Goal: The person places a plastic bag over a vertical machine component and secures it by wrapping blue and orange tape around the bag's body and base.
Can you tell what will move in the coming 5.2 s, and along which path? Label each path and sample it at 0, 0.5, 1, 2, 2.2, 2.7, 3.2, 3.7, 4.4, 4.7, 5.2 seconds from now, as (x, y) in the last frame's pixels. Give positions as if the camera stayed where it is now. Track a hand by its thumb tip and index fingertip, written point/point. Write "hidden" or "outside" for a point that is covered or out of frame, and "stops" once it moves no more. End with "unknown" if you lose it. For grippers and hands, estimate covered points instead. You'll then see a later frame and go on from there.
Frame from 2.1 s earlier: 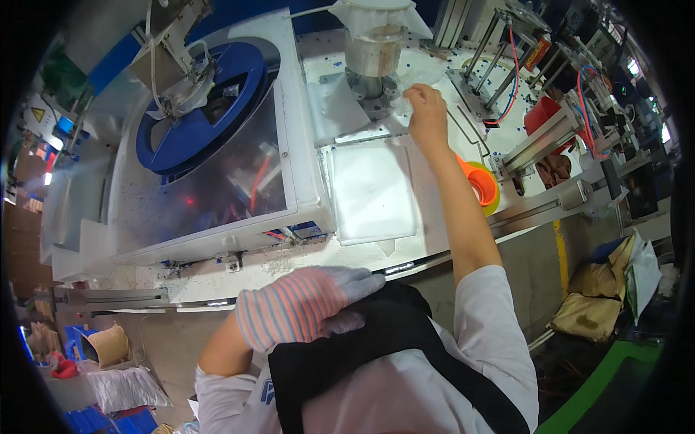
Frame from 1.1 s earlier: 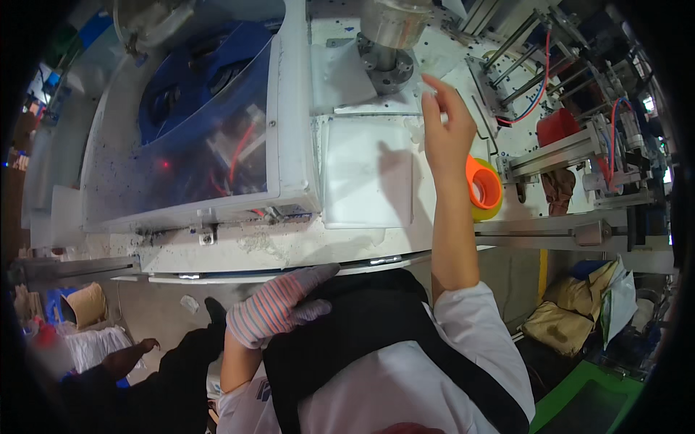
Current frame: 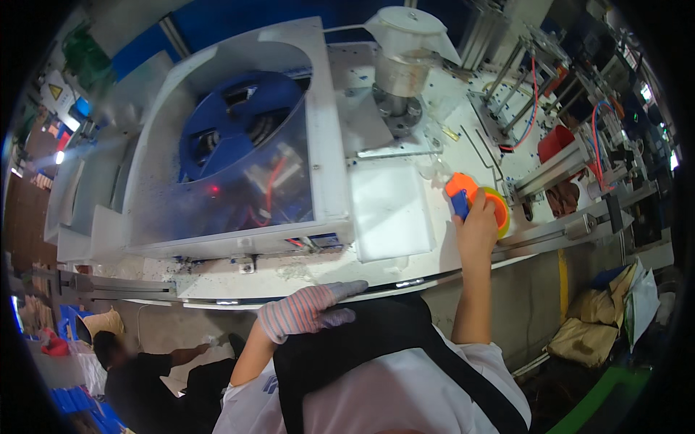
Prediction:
orange and blue tape dispenser: (478, 204) (456, 217) (373, 361) (389, 367) (411, 348) (395, 325) (451, 203) (468, 198) stops
strip of clear tape: hidden hidden hidden (349, 367) (325, 366) (374, 354) (393, 291) (417, 171) (403, 88) (410, 86) (375, 57)
left hand: (352, 320)/(364, 287) (368, 318)/(372, 281) (340, 359)/(326, 327) (335, 371)/(338, 366) (272, 377)/(280, 374) (369, 400)/(368, 402) (380, 373)/(383, 371) (399, 123)/(390, 112) (387, 53)/(388, 56) (388, 50)/(389, 53) (348, 44)/(348, 39)
right hand: (456, 220)/(477, 193) (514, 219)/(477, 198) (412, 295)/(364, 319) (416, 378)/(395, 342) (429, 362)/(422, 328) (397, 351)/(409, 324) (440, 227)/(465, 210) (454, 208)/(440, 186) (428, 123)/(424, 112) (439, 116)/(429, 104) (403, 72)/(402, 60)

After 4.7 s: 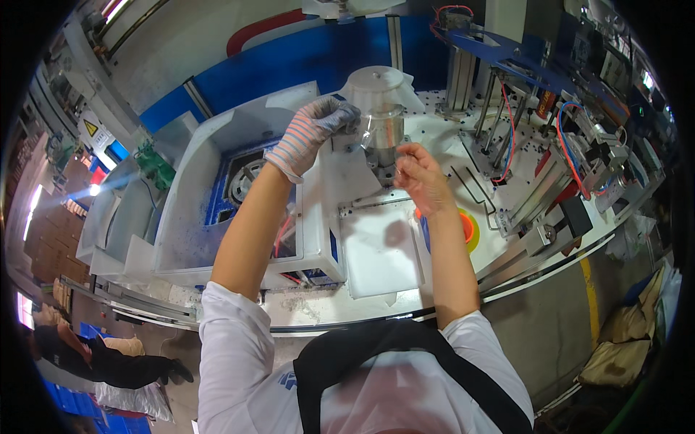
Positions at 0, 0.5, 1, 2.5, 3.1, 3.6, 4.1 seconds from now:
orange and blue tape dispenser: (464, 228) (464, 228) (464, 228) (464, 228) (464, 228) (464, 228) (446, 226)
strip of clear tape: (376, 139) (354, 115) (344, 115) (380, 116) (375, 113) (375, 115) hidden
left hand: (350, 112)/(355, 113) (336, 105)/(337, 100) (327, 106)/(329, 104) (343, 100)/(345, 97) (345, 101)/(330, 102) (379, 114)/(360, 100) (373, 177)/(356, 126)
right hand: (404, 161)/(399, 151) (368, 127)/(368, 117) (359, 128)/(359, 118) (406, 93)/(407, 93) (410, 95)/(426, 91) (383, 119)/(409, 99) (423, 247)/(453, 222)

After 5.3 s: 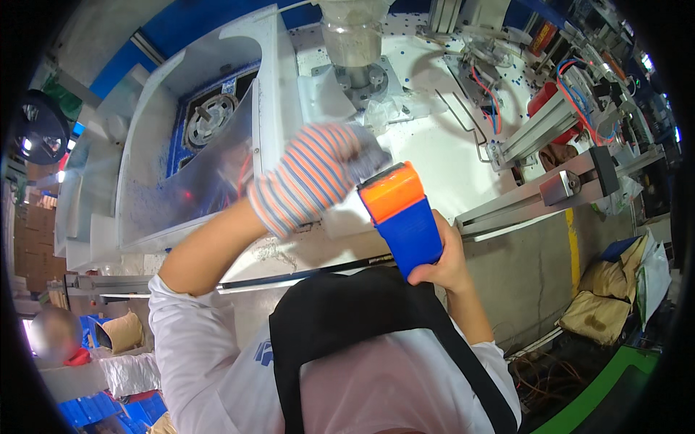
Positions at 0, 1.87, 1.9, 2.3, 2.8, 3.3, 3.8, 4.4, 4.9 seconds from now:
orange and blue tape dispenser: (401, 216) (448, 163) stops
strip of clear tape: (380, 166) outside outside outside outside outside outside (335, 22) (334, 31)
left hand: (378, 153)/(372, 158) outside outside outside outside/(291, 3) (290, 3)/(289, 7) (293, 9)/(298, 13) (288, 16)/(297, 20) (298, 18)/(310, 24)
right hand: (400, 276)/(408, 229) outside outside outside (404, 2)/(406, 2) outside outside (378, 31)/(383, 25) (353, 60)/(373, 27)

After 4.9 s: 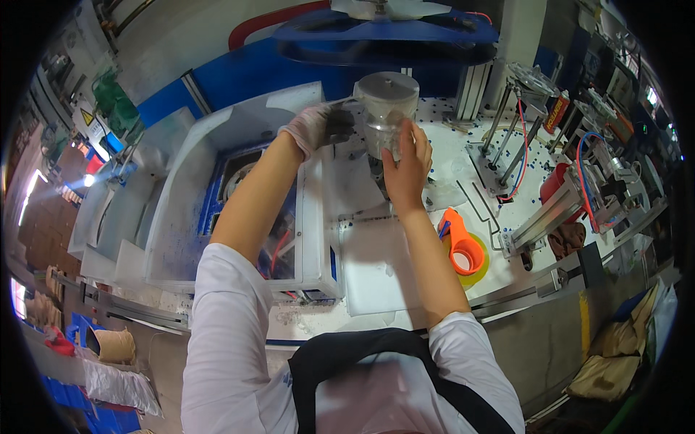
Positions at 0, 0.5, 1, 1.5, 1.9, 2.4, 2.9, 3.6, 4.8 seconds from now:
strip of clear tape: (371, 123) hidden hidden hidden hidden hidden (372, 114) (368, 99) (355, 86)
left hand: (340, 105)/(350, 112) (378, 117)/(373, 110) (378, 149)/(355, 152) (377, 142)/(355, 140) (382, 123)/(368, 116) (374, 140)/(363, 129) (366, 116)/(363, 114) (347, 120)/(349, 115) (349, 91)/(345, 87)
right hand: (385, 153)/(405, 123) (386, 182)/(402, 155) (383, 259)/(386, 231) (381, 315)/(374, 302) (388, 316)/(382, 307) (377, 309)/(369, 302) (380, 310)/(371, 301) (399, 96)/(397, 76) (354, 71)/(358, 72)

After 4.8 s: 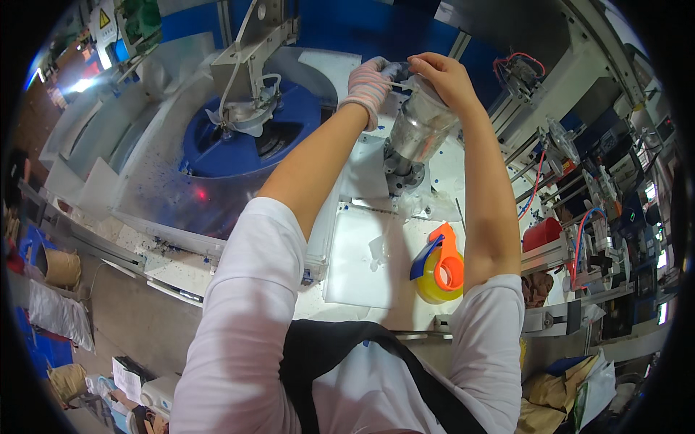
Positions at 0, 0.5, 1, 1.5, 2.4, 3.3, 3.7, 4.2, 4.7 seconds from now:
strip of clear tape: (402, 76) (409, 66) (427, 85) (442, 122) (421, 127) hidden hidden hidden hidden
white plastic cable tie: (393, 85) (393, 85) (393, 85) (393, 85) (393, 85) (393, 85) (393, 85) (379, 82) (533, 129)
left hand: (391, 77)/(388, 71) (381, 71)/(376, 70) (375, 87)/(374, 83) (391, 110)/(393, 103) (403, 137)/(395, 99) (431, 129)/(408, 90) (433, 126)/(409, 95) (376, 175)/(371, 141) (308, 269)/(320, 218)
right hand: (413, 62)/(412, 64) (432, 40)/(427, 42) (492, 82)/(476, 76) (500, 144)/(485, 137) (416, 153)/(442, 133) (352, 223)/(356, 221) (446, 182)/(449, 188) (393, 87)/(397, 68) (519, 119)/(524, 127)

